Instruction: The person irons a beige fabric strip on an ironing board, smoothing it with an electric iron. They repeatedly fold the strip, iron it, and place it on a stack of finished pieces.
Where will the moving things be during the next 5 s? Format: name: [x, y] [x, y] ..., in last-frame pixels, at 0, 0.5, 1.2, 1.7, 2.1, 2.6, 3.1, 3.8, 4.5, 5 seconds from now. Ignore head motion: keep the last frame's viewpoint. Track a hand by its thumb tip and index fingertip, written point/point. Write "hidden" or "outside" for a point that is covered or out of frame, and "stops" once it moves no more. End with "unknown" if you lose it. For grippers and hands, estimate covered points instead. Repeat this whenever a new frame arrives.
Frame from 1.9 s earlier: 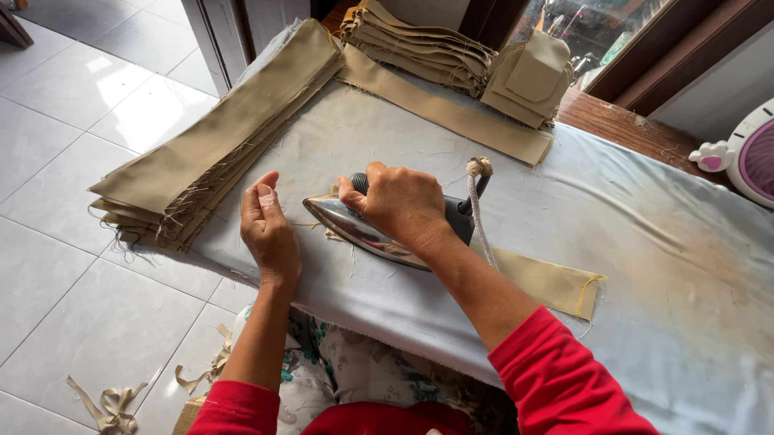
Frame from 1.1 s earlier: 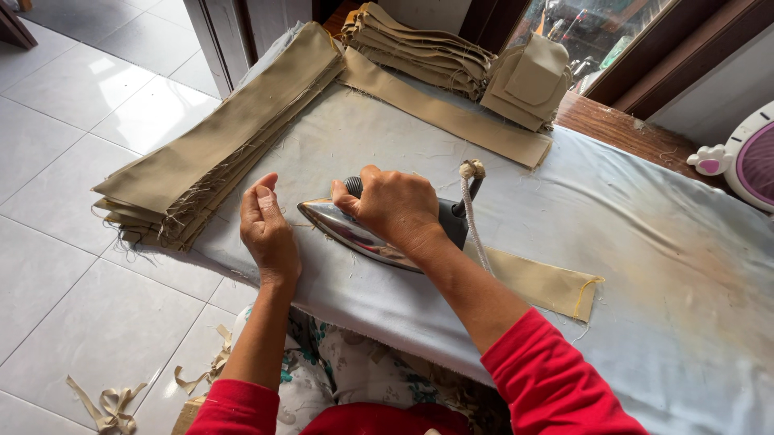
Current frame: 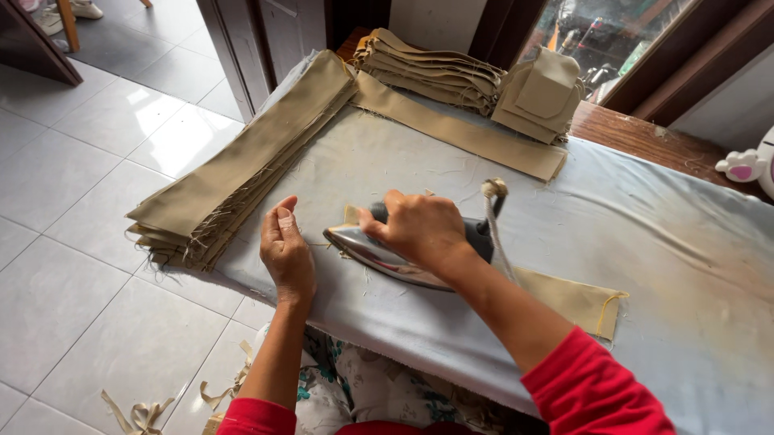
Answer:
gray and chrome electric iron: [409, 248] [520, 286] [565, 293] [582, 300] [574, 305] [482, 274] [401, 242] [585, 304] [594, 297] [590, 308]
beige fabric strip: [526, 288] [526, 288] [526, 288] [526, 288] [526, 288] [407, 244] [509, 281] stops
left hand: [281, 210]/[293, 199] [349, 225]/[348, 207] [348, 225]/[347, 208] [349, 226]/[347, 211] [351, 226]/[349, 210] [342, 223]/[335, 196] [296, 216]/[298, 195] [373, 238]/[373, 214] [364, 236]/[361, 211] [358, 224]/[350, 202]
right hand: [361, 214]/[399, 218] [485, 253]/[518, 257] [538, 249]/[569, 255] [565, 258]/[594, 263] [553, 270]/[582, 274] [443, 236]/[474, 243] [350, 213]/[387, 212] [562, 261]/[589, 268] [579, 250]/[604, 255] [565, 261]/[599, 284]

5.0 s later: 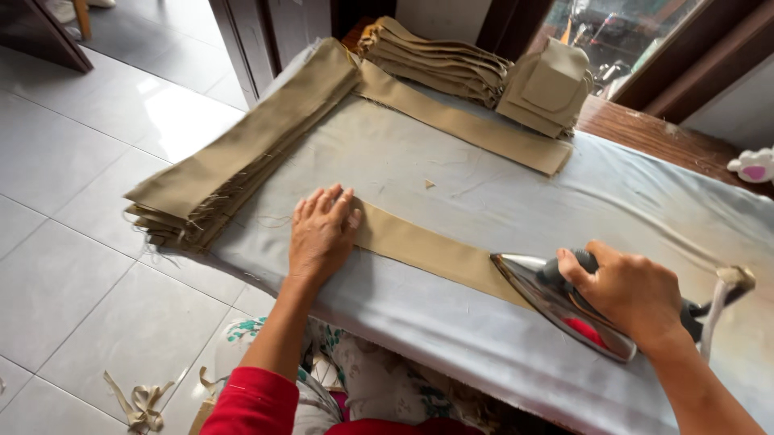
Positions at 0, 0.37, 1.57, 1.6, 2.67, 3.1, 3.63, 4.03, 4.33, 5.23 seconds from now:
gray and chrome electric iron: [593, 306] [600, 296] [411, 240] [416, 240] [655, 236] stops
beige fabric strip: [462, 262] [462, 262] [462, 262] [462, 262] [467, 271] [470, 274] [460, 270] [312, 178] [260, 127] [274, 131]
left hand: [358, 214]/[351, 192] [357, 216]/[347, 195] [289, 201]/[295, 187] [293, 201]/[298, 187] [353, 216]/[351, 199] [347, 216]/[345, 221] [285, 234]/[291, 229] [154, 235]/[150, 228] [150, 207]/[146, 205] [284, 235]/[278, 217]
right hand: [567, 256]/[603, 281] [579, 248]/[610, 262] [360, 208]/[397, 208] [366, 215]/[402, 214] [680, 208]/[668, 210] [613, 342]/[625, 337] [604, 293]/[613, 296] [464, 116]/[471, 114] [375, 59]/[377, 48] [446, 128]/[461, 114]

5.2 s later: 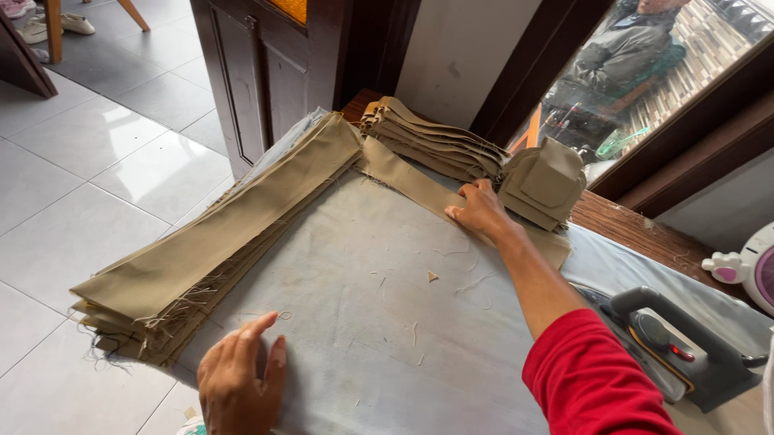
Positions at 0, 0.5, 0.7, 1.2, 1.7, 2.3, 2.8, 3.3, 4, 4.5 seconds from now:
gray and chrome electric iron: [665, 347] [665, 347] [665, 347] [665, 347] [665, 347] [665, 347] [665, 347] [665, 347] [641, 421] [519, 416]
beige fabric strip: [453, 205] [470, 269] [487, 371] [505, 422] [510, 419] [509, 408] [510, 393] [535, 422] [516, 413] [458, 379]
left hand: [272, 338]/[268, 316] [299, 336]/[291, 311] [350, 325]/[337, 301] [366, 330]/[341, 317] [363, 337]/[368, 321] [388, 392]/[389, 328] [395, 360]/[385, 332] [367, 334]/[364, 301] [355, 318]/[351, 291] [352, 314]/[344, 290]
right hand: [446, 210]/[460, 196] [453, 243]/[463, 255] [473, 339]/[472, 344] outside outside outside outside outside [632, 398]/[659, 392] [488, 394]/[516, 376]

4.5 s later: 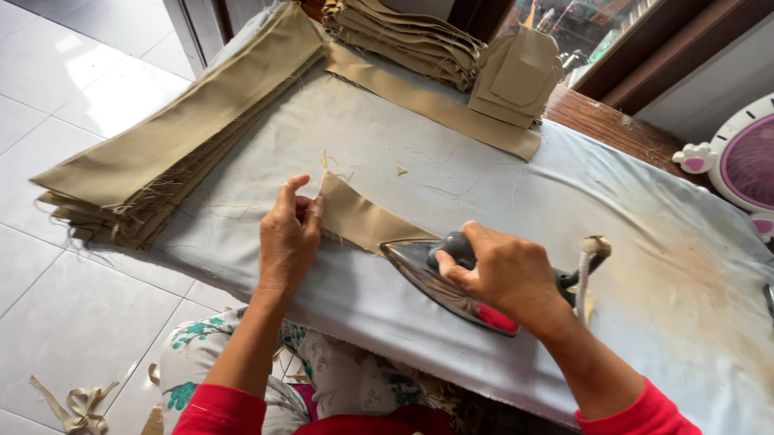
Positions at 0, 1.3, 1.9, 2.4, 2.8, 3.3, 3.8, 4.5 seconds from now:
gray and chrome electric iron: [475, 284] [356, 220] [357, 220] [359, 225] [362, 231] [375, 236] [378, 226] [443, 271]
beige fabric strip: [405, 236] [511, 288] stops
left hand: [318, 205]/[307, 181] [250, 209]/[244, 186] [248, 209]/[244, 188] [245, 210]/[241, 189] [246, 211]/[242, 190] [248, 212]/[246, 191] [247, 213]/[245, 192] [330, 212]/[332, 184]
right hand: [443, 262]/[470, 247] [309, 183]/[344, 176] [309, 182]/[344, 177] [308, 194]/[345, 187] [311, 194]/[351, 188] [328, 205]/[366, 197] [331, 189]/[370, 184] [405, 250]/[442, 240]

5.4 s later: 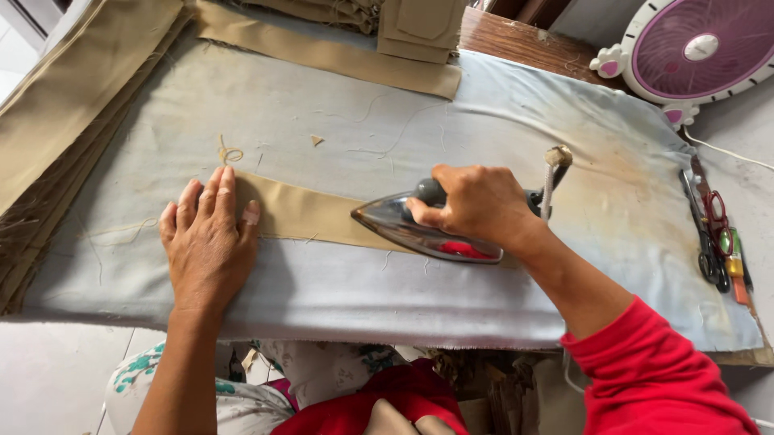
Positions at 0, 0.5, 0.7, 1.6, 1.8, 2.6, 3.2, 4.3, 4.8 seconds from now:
gray and chrome electric iron: [445, 225] [529, 234] [530, 234] [528, 234] [527, 234] [352, 225] [337, 214] [275, 205] [294, 217]
beige fabric strip: [351, 222] [351, 222] [384, 230] [383, 226] [378, 225] [446, 270] stops
left hand: [255, 210]/[229, 173] [246, 208]/[221, 180] [248, 208]/[227, 180] [233, 214]/[205, 174] [233, 219]/[207, 174] [198, 211]/[164, 180] [156, 219]/[128, 194] [129, 227]/[98, 206] [128, 229]/[100, 207]
right hand: [414, 209]/[444, 190] [509, 200]/[548, 205] [509, 201]/[547, 203] [506, 202]/[542, 208] [505, 206]/[541, 209] [289, 200]/[340, 184] [277, 184]/[329, 167] [197, 179]/[257, 154] [216, 203]/[274, 176]

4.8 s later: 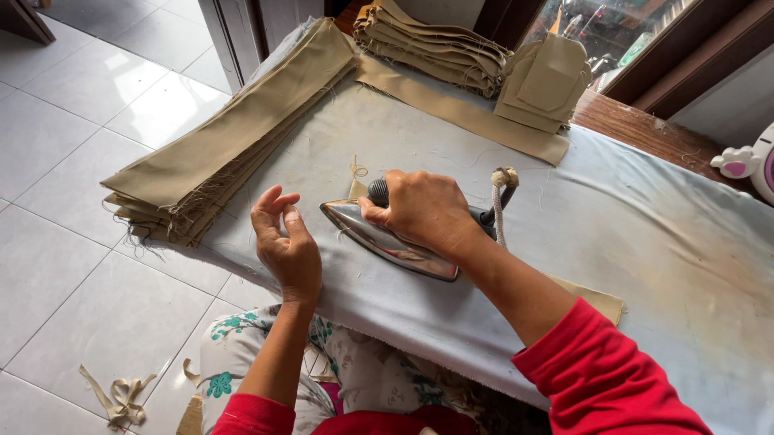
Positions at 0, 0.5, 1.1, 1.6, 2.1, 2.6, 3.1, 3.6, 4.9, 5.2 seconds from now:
gray and chrome electric iron: [408, 233] [412, 234] [436, 247] [567, 286] [601, 297] [605, 307] [598, 319] [634, 261] hidden hidden
beige fabric strip: [568, 296] [568, 296] [568, 296] [568, 296] [568, 296] [568, 296] [586, 254] [671, 260] [196, 69] [113, 47]
left hand: [286, 211]/[277, 189] [288, 211]/[280, 189] [306, 207]/[305, 185] [368, 224]/[368, 200] [362, 222]/[345, 190] [362, 220]/[348, 193] [358, 216]/[350, 186] [379, 167]/[382, 172] [110, 176]/[116, 174] [113, 175]/[115, 170]
right hand: [356, 206]/[399, 196] [361, 199]/[402, 198] [389, 215]/[423, 213] [536, 241]/[568, 258] [577, 247]/[612, 268] [573, 265]/[615, 283] [564, 291]/[607, 302] [611, 220]/[641, 234] [413, 35]/[412, 34] [396, 59]/[399, 54]

